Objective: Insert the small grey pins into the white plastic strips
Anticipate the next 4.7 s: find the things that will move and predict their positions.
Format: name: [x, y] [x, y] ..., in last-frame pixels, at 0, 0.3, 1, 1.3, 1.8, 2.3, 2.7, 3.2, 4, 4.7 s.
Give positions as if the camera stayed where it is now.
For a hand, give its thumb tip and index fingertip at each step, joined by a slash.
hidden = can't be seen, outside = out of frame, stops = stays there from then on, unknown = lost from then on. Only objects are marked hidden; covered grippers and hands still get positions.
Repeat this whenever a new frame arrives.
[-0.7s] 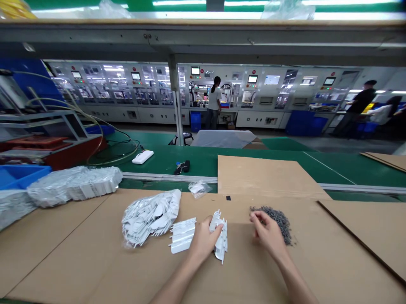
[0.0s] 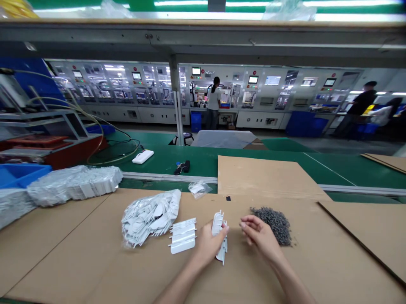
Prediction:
left hand: [226, 227]/[226, 231] [228, 229]/[229, 231] [229, 234]/[228, 233] [229, 230]/[228, 234] [218, 219]/[224, 226] [226, 228]/[227, 231] [223, 225]/[224, 229] [227, 230]/[227, 233] [219, 225]/[216, 233] [238, 222]/[237, 230]
right hand: [243, 224]/[242, 222] [237, 228]/[234, 224] [235, 229]/[235, 234] [236, 229]/[234, 228] [235, 228]/[234, 229] [232, 231]/[232, 230] [232, 229]/[228, 234] [234, 235]/[234, 238] [255, 226]/[253, 226] [246, 225]/[249, 224]

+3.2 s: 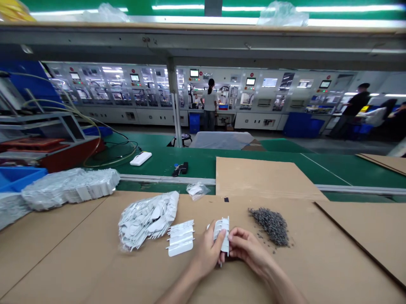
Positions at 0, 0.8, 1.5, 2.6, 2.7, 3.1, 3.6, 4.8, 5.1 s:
bunch of white plastic strips: [222, 234] [213, 231] [222, 225] [221, 226] [218, 224] [209, 217] [210, 218] [220, 227] [225, 229]
left hand: [225, 231]/[225, 235] [217, 227]/[214, 234] [235, 224]/[234, 232] [232, 223]/[231, 227] [228, 220]/[227, 224] [217, 212]/[216, 217] [219, 214]/[218, 219] [233, 226]/[232, 231] [227, 222]/[233, 232]
right hand: [231, 237]/[232, 240] [253, 227]/[251, 227] [243, 226]/[246, 225] [236, 230]/[237, 229] [238, 228]/[239, 227] [243, 239]/[242, 238] [238, 249]/[236, 249] [238, 231]/[237, 228] [239, 232]/[237, 232]

